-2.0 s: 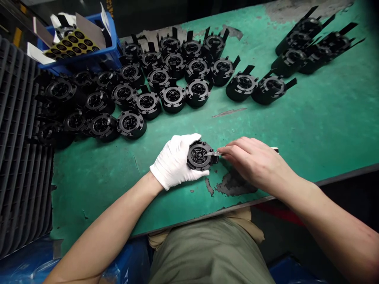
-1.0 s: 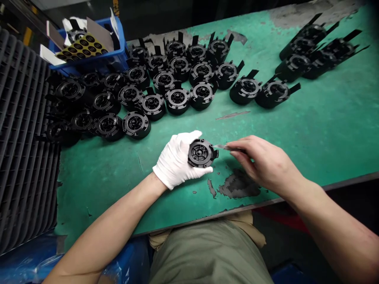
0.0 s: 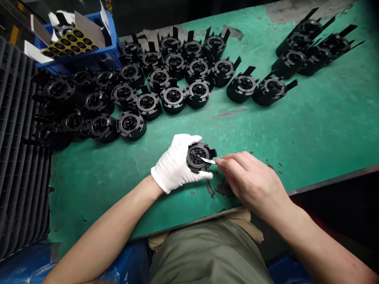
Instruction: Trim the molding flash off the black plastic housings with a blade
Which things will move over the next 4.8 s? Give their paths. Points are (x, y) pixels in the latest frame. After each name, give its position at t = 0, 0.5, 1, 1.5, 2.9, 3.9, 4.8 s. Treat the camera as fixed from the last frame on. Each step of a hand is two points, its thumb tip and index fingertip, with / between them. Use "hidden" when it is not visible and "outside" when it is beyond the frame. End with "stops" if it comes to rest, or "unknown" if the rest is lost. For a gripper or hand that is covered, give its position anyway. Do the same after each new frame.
black round plastic housing: (199, 157) (200, 157) (200, 170) (198, 167) (193, 170) (185, 173) (184, 171)
metal trimming blade: (214, 162) (215, 162) (232, 156) (216, 158) (212, 152) (197, 159) (212, 150)
left hand: (214, 182)/(200, 137) (215, 179)/(200, 138) (202, 162)/(203, 141) (207, 191)/(208, 144) (188, 166)/(206, 141) (186, 145)/(192, 140) (191, 147)/(190, 140)
right hand: (222, 168)/(219, 168) (225, 166)/(220, 169) (240, 161)/(234, 153) (229, 159)/(216, 156) (225, 148)/(212, 148) (212, 153)/(196, 157) (222, 156)/(209, 148)

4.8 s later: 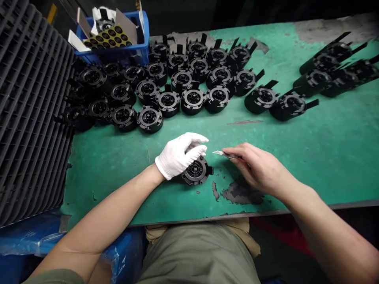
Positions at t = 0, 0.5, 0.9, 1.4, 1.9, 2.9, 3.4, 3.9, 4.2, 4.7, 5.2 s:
black round plastic housing: (195, 170) (196, 164) (205, 157) (204, 167) (206, 168) (206, 162) (206, 162) (206, 162) (206, 161) (210, 162) (210, 162)
metal trimming blade: (224, 154) (224, 165) (251, 161) (228, 170) (226, 170) (229, 168) (222, 169) (221, 166) (224, 170) (229, 162) (228, 162)
left hand: (206, 147)/(205, 141) (214, 182)/(205, 143) (213, 188)/(209, 139) (214, 186)/(217, 147) (212, 194)/(221, 152) (216, 188)/(210, 144) (216, 186)/(212, 146) (218, 186)/(212, 147) (212, 183)/(214, 144) (212, 186)/(220, 144) (213, 186)/(220, 144)
right hand: (233, 162)/(222, 152) (241, 179)/(226, 162) (256, 172)/(247, 158) (237, 177)/(230, 166) (246, 179)/(228, 166) (235, 179)/(228, 165) (230, 176)/(225, 171) (235, 171)/(230, 174) (238, 175)/(225, 164) (236, 168)/(228, 157) (248, 167)/(232, 161)

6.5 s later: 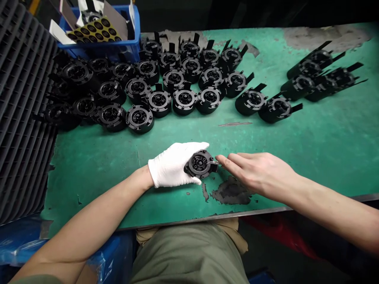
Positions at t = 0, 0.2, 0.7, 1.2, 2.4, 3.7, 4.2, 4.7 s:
black round plastic housing: (200, 163) (200, 164) (200, 164) (200, 163) (201, 163) (200, 160) (205, 172) (202, 169)
metal trimming blade: (217, 163) (217, 163) (216, 162) (217, 162) (230, 157) (215, 189) (240, 171) (224, 175)
left hand: (202, 187)/(210, 145) (202, 187)/(210, 146) (202, 187)/(210, 146) (201, 186)/(210, 147) (201, 179)/(210, 146) (206, 183)/(192, 154) (207, 199)/(209, 155) (210, 202)/(206, 152)
right hand: (245, 163)/(220, 157) (240, 162)/(219, 157) (242, 159)/(217, 155) (234, 156)/(218, 154) (236, 163)/(228, 151) (222, 193)/(214, 182) (241, 179)/(233, 166) (230, 181)/(225, 171)

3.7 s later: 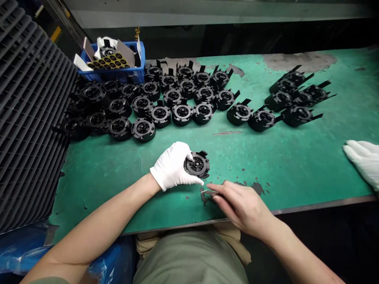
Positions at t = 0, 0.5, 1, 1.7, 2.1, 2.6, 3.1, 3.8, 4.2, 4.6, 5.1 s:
black round plastic housing: (197, 165) (201, 175) stops
metal trimming blade: (211, 192) (232, 173) (219, 178) (218, 176) (217, 179) (218, 176) (217, 180) (215, 185) (215, 185) (216, 181) (216, 181)
left hand: (203, 186)/(189, 160) (204, 201)/(204, 160) (207, 204)/(202, 158) (208, 195)/(204, 170) (209, 195)/(203, 173) (209, 196)/(205, 169) (209, 195)/(205, 171) (207, 200)/(205, 154) (206, 194)/(210, 158) stops
right hand: (218, 195)/(209, 185) (233, 181)/(226, 169) (225, 184)/(220, 176) (223, 181)/(221, 179) (225, 184)/(220, 181) (224, 183)/(221, 178) (225, 185)/(221, 182) (222, 192)/(215, 179) (222, 193)/(215, 182) (229, 188)/(222, 186) (230, 189)/(222, 187)

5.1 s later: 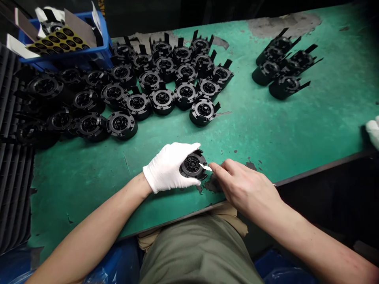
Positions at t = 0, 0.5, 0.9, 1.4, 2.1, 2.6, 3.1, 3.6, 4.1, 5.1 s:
black round plastic housing: (192, 164) (194, 166) (194, 167) (195, 167) (182, 168) (189, 163) stops
left hand: (200, 185)/(202, 146) (201, 186)/(201, 146) (198, 189)/(204, 148) (199, 189)/(203, 152) (191, 183)/(183, 142) (199, 186)/(190, 144) (198, 187)/(194, 160) (196, 188)/(194, 159) (195, 186)/(194, 157) (195, 184)/(195, 161)
right hand: (225, 175)/(216, 173) (221, 176)/(215, 164) (219, 167)/(213, 165) (227, 162)/(220, 167) (212, 172)/(208, 161) (220, 179)/(214, 166) (225, 177)/(211, 166) (220, 168)/(212, 164) (224, 166)/(212, 161) (223, 164)/(210, 160)

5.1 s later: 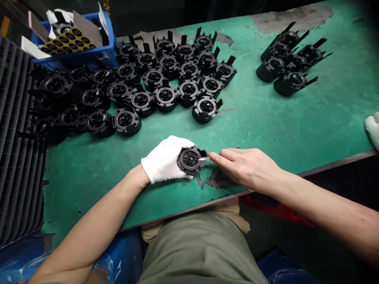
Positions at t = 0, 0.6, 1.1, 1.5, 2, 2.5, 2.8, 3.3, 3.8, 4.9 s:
metal trimming blade: (208, 159) (209, 161) (208, 165) (221, 149) (214, 164) (213, 159) (223, 156) (214, 157) (210, 158) (210, 159)
left hand: (196, 179)/(197, 156) (199, 178)/(195, 156) (199, 180)/(194, 155) (200, 175)/(185, 145) (202, 174)/(199, 151) (201, 172)/(196, 151) (200, 170)/(196, 133) (197, 171)/(199, 139) (196, 168)/(198, 141) (199, 167)/(199, 141)
right hand: (225, 159)/(212, 155) (231, 167)/(215, 158) (233, 171)/(212, 162) (223, 157)/(219, 151) (225, 167)/(218, 163) (229, 161)/(221, 162) (230, 161)/(224, 153) (218, 162)/(212, 157) (228, 161)/(217, 161) (228, 161)/(216, 161)

